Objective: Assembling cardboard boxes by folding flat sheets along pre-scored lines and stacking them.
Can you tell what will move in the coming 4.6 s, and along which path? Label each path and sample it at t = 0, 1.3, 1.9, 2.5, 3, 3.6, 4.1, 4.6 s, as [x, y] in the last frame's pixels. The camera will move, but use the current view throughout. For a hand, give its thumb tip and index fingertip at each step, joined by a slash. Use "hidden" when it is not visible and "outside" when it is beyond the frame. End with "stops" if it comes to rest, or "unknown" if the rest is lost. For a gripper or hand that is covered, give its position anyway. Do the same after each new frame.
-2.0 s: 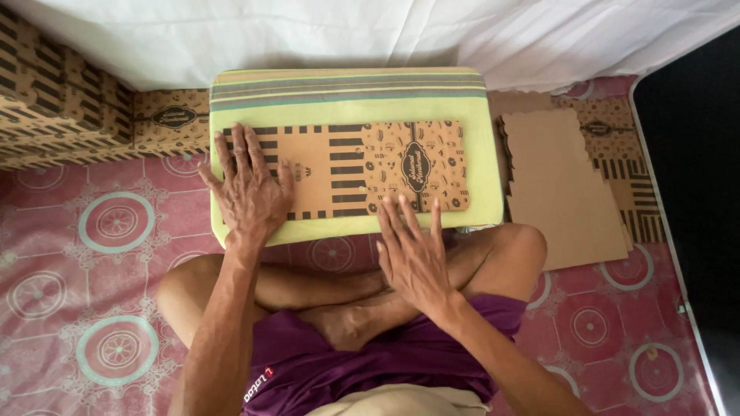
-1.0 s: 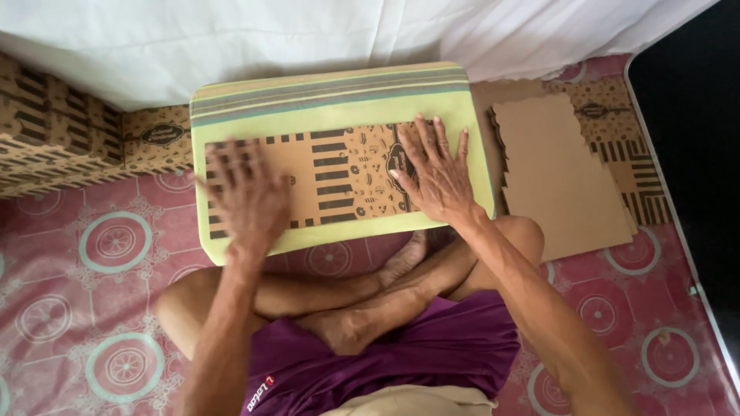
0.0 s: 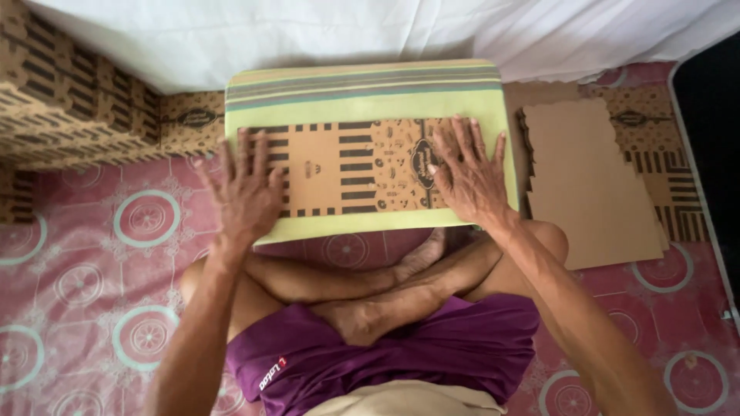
left hand: [281, 167]/[264, 129] [291, 152]/[271, 119] [284, 137]/[265, 105] [406, 176]/[402, 143] [401, 168]/[393, 131] [385, 160]/[388, 124] [453, 169]/[460, 136] [332, 152]/[333, 114]
right hand: [431, 167]/[433, 130] [450, 121]/[452, 106] [456, 135]/[452, 133] [412, 166]/[415, 135] [429, 174]/[446, 134] [459, 174]/[466, 135] stops

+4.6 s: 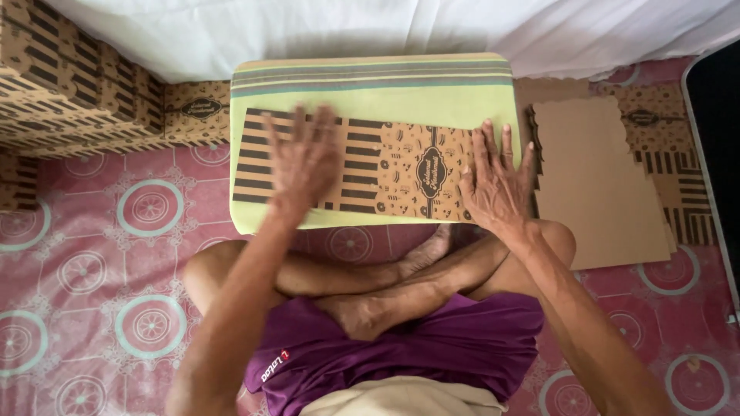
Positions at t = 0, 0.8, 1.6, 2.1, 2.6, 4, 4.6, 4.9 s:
left hand: [336, 145]/[338, 107] [265, 135]/[258, 100] [373, 148]/[364, 118] [342, 148]/[329, 109] [328, 152]/[312, 114] [300, 154]/[277, 130] [375, 162]/[350, 129] [287, 152]/[255, 124]
right hand: [469, 171]/[477, 129] [355, 172]/[362, 129] [411, 178]/[419, 136] [419, 176]/[424, 136] [423, 177]/[431, 134] [435, 172]/[432, 133] stops

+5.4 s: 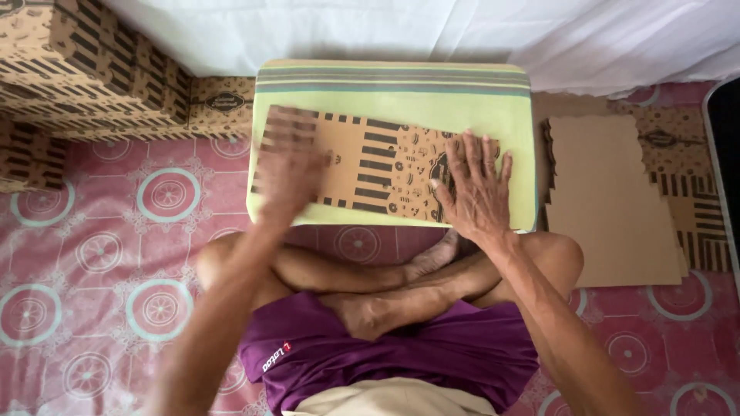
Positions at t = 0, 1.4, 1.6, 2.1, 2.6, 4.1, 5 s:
left hand: [331, 148]/[308, 122] [322, 109]/[284, 61] [386, 151]/[368, 112] [328, 150]/[320, 113] [325, 146]/[317, 111] [326, 142]/[303, 108] [361, 133]/[331, 98]
right hand: [437, 181]/[447, 139] [429, 188]/[445, 139] [430, 185]/[442, 140] [432, 183]/[443, 140] [389, 169]/[406, 129] [380, 170]/[391, 129] [394, 189]/[399, 143]

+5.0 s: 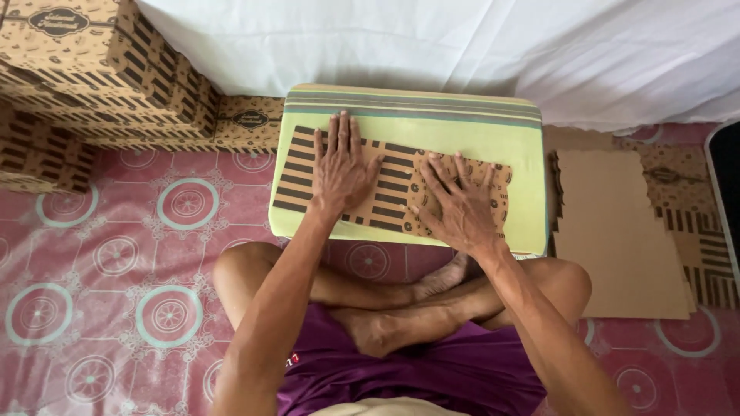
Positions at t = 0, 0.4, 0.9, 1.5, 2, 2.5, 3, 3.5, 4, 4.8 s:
left hand: [382, 154]/[355, 121] [355, 206]/[336, 170] [358, 210]/[337, 171] [378, 184]/[370, 151] [379, 202]/[374, 164] stops
right hand: [411, 208]/[418, 166] [418, 193]/[427, 159] [423, 198]/[420, 167] [423, 178]/[432, 151] [430, 155]/[456, 135] [430, 152]/[458, 125] [419, 203]/[453, 165] [422, 181]/[462, 144] [431, 146]/[472, 112] [419, 217]/[472, 168]

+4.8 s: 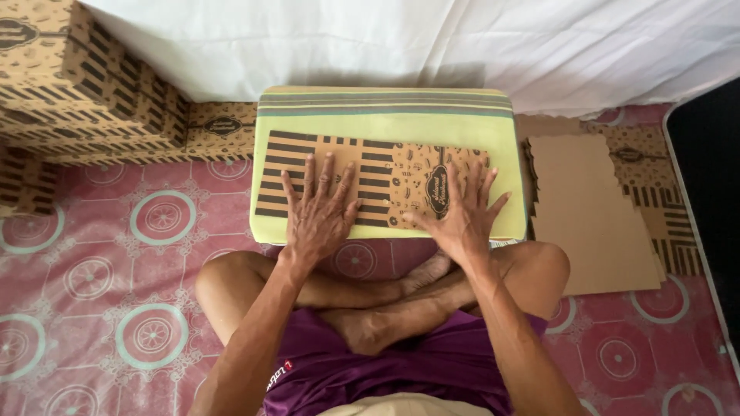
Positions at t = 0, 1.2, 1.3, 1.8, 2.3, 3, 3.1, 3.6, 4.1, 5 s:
left hand: [361, 200]/[353, 164] [359, 201]/[353, 165] [360, 200]/[352, 165] [359, 199]/[353, 163] [358, 199]/[352, 165] [397, 186]/[390, 156] [401, 179]/[400, 149] [384, 168]/[378, 137] [310, 165]/[293, 133] [338, 162]/[314, 130]
right hand: [402, 213]/[451, 161] [399, 205]/[401, 178] [398, 225]/[398, 194] [440, 189]/[466, 157] [424, 220]/[454, 182] [402, 187]/[404, 155] [408, 187]/[403, 153] [399, 190]/[404, 156] [397, 190]/[405, 155] [380, 187]/[395, 146]

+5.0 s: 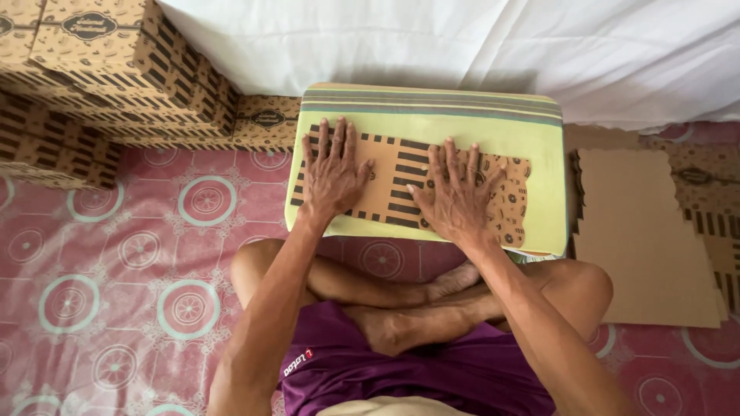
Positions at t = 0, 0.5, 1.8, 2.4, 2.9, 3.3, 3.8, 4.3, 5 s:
left hand: [373, 160]/[352, 126] [370, 207]/[350, 170] [402, 155]/[383, 123] [389, 226]/[392, 189] [356, 206]/[337, 174] [421, 198]/[418, 168] [387, 171]/[385, 139] [347, 164]/[328, 131] [437, 208]/[432, 168]
right hand: [413, 188]/[431, 147] [413, 189]/[431, 148] [419, 186]/[432, 148] [422, 184]/[432, 148] [421, 184]/[432, 147] [425, 180]/[431, 146] [427, 184]/[431, 150] [463, 200]/[475, 161] [464, 201]/[476, 162]

